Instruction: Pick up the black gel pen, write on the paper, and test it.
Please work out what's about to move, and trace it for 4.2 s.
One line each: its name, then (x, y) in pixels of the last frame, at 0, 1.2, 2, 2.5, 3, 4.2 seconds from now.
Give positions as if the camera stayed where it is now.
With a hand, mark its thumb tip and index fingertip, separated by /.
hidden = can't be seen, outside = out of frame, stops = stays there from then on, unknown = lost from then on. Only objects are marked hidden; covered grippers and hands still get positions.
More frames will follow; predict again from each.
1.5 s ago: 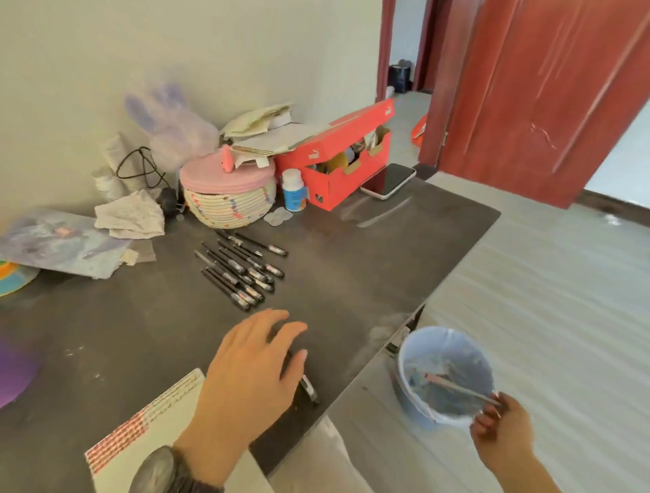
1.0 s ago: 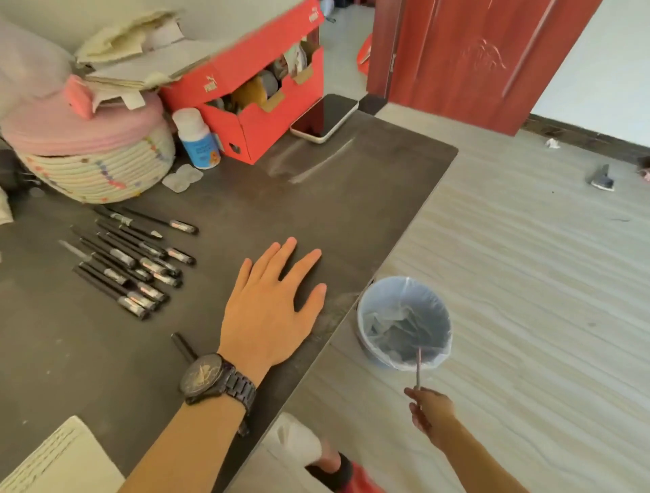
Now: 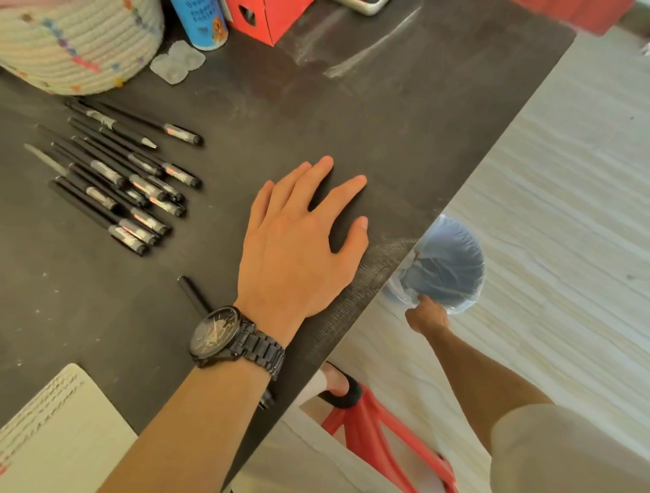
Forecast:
black gel pen: (99, 215) (95, 217) outside outside outside (48, 382)
left hand: (358, 218)/(356, 173) outside outside outside outside outside
right hand: (413, 314)/(419, 295) (84, 250)/(95, 222) outside outside outside outside

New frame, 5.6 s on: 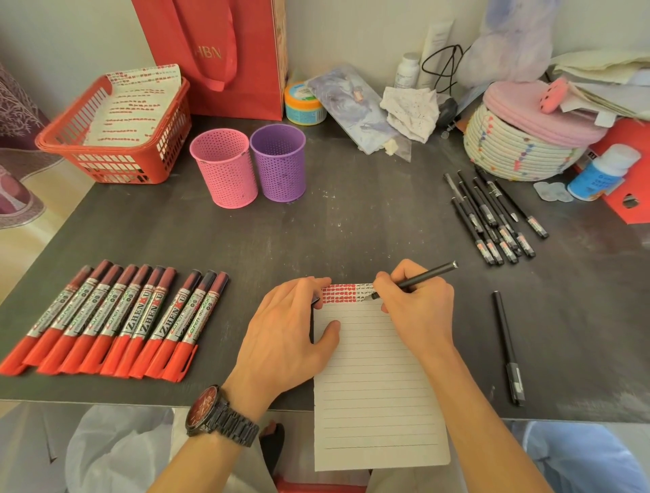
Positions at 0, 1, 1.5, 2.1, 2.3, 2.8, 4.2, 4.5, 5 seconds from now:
black gel pen: (411, 282) (412, 300) (405, 295) (395, 302) (385, 307) (376, 307) (351, 291) (351, 291) (348, 297)
left hand: (338, 323)/(327, 289) (327, 306)/(315, 306) (307, 292)/(302, 290) (311, 309)/(308, 312) (311, 311)/(310, 311) (314, 314)/(316, 313) (325, 303)/(329, 284) (323, 302)/(328, 284) (324, 311)/(330, 291)
right hand: (381, 275)/(389, 294) (392, 290)/(376, 286) (384, 290)/(386, 289) (385, 298)/(375, 295) (375, 304)/(366, 302) (370, 305)/(359, 297) (409, 277)/(384, 271) (408, 278)/(383, 281) (405, 275)/(380, 284)

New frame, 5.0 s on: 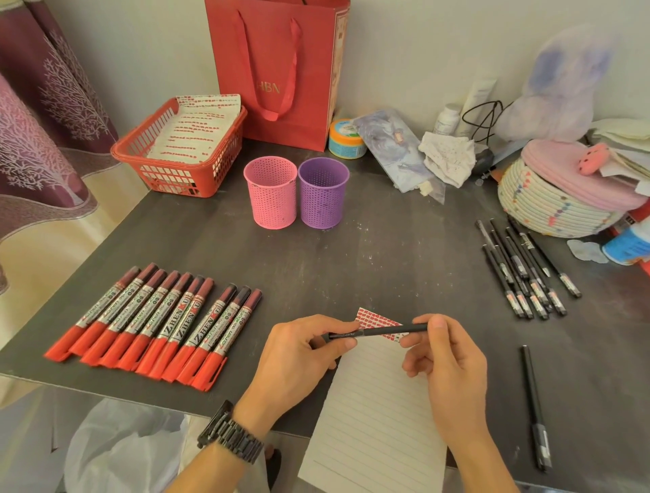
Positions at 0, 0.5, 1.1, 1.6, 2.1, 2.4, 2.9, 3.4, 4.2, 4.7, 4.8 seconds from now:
black gel pen: (378, 331) (405, 325) (613, 387) (564, 413) (555, 414) (549, 413) stops
lined paper sheet with scribbles: (380, 401) (380, 401) (395, 409) stops
left hand: (353, 343)/(361, 323) (363, 345)/(367, 315) (367, 348)/(364, 327) (363, 353)/(364, 326) (365, 352)/(365, 324) (365, 352)/(366, 326) (365, 352)/(365, 325) (362, 352)/(363, 326) (361, 348)/(362, 321) (357, 340)/(359, 313) (355, 339)/(358, 312)
right hand: (436, 318)/(411, 323) (414, 320)/(407, 318) (594, 340)/(589, 346) (536, 364)/(545, 356) (523, 360)/(535, 350) (518, 362)/(528, 348) (518, 361)/(526, 346) (519, 436)/(547, 395) (533, 386)/(551, 364) (504, 293)/(515, 292) (504, 291)/(517, 293)

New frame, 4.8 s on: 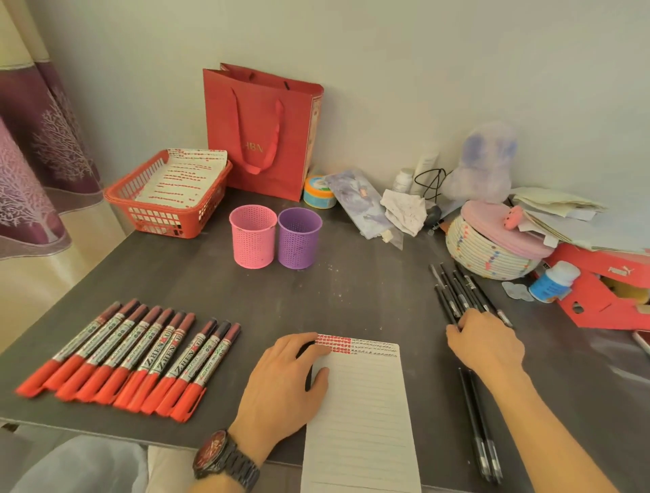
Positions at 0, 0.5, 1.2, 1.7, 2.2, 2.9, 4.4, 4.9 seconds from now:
black gel pen: (448, 310) (402, 316) (369, 371) (364, 375) (420, 363) (406, 344) (403, 345) (421, 342)
left hand: (327, 367)/(329, 343) (343, 385)/(339, 350) (336, 373)/(328, 375) (350, 380)/(305, 401) (339, 379)/(327, 344) (335, 379)/(325, 360) (337, 376)/(326, 348) (337, 377)/(328, 349)
right hand: (453, 324)/(464, 325) (392, 333)/(389, 342) (356, 367)/(352, 364) (358, 370)/(350, 371) (397, 346)/(403, 358) (379, 331)/(389, 352) (377, 337)/(385, 355) (388, 329)/(395, 351)

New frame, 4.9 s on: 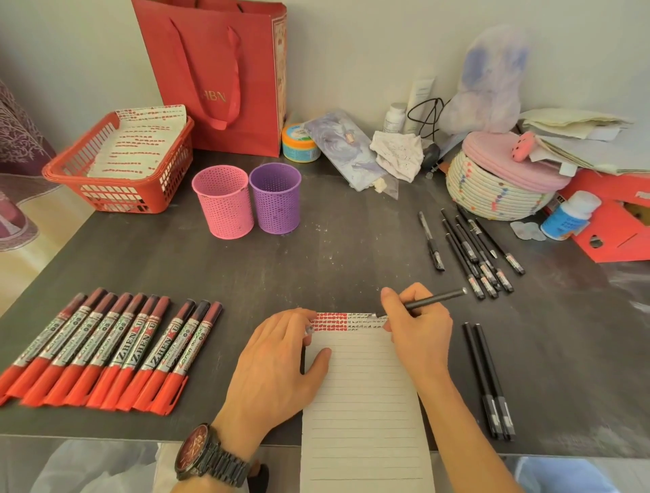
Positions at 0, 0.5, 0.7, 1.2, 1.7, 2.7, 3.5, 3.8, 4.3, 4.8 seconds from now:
black gel pen: (421, 302) (416, 323) (405, 327) (405, 332) (393, 332) (361, 336) (356, 340) (368, 333) (576, 343) (535, 382)
left hand: (331, 349)/(320, 319) (316, 337)/(318, 334) (305, 332)/(313, 344) (322, 340)/(324, 328) (322, 346)/(326, 326) (323, 350)/(328, 326) (324, 353)/(332, 335) (329, 358)/(332, 311) (321, 351)/(317, 321) (323, 351)/(317, 321)
right hand: (384, 291)/(394, 314) (395, 318)/(388, 317) (387, 323)/(385, 327) (385, 329)/(383, 331) (378, 327)/(375, 330) (363, 329)/(361, 330) (357, 338)/(352, 332) (346, 339)/(346, 328) (546, 343)/(537, 345) (513, 380)/(526, 361)

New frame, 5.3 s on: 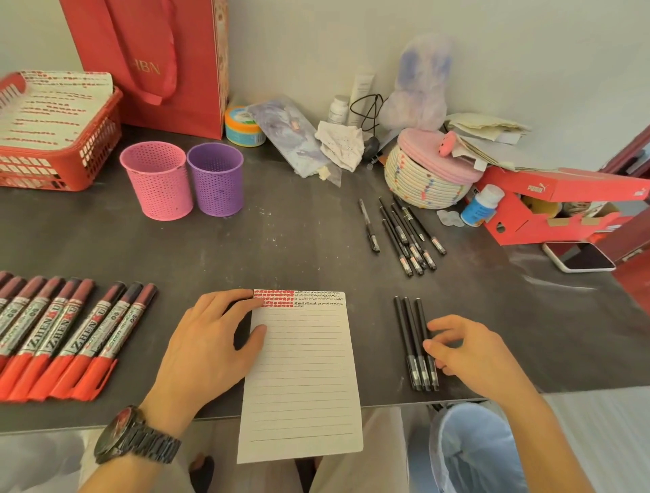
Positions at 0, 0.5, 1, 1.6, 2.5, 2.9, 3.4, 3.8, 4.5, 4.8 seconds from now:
clear gel pen with black grip: (369, 227) (369, 227) (369, 227) (366, 221) (350, 304) (317, 321) (315, 317) (350, 296) (348, 282) (345, 284)
left hand: (265, 325)/(260, 298) (265, 326)/(260, 299) (265, 327)/(260, 300) (262, 318)/(261, 289) (260, 319)/(259, 294) (280, 330)/(276, 315) (284, 329)/(250, 346) (273, 329)/(265, 307) (274, 330)/(266, 300) (276, 331)/(266, 301)
right hand: (423, 345)/(424, 331) (422, 342)/(422, 328) (423, 328)/(425, 321) (352, 234)/(360, 229) (307, 313)/(319, 298) (290, 319)/(284, 317) (309, 312)/(299, 314) (343, 288)/(330, 288) (315, 267)/(324, 295) (315, 275)/(321, 297)

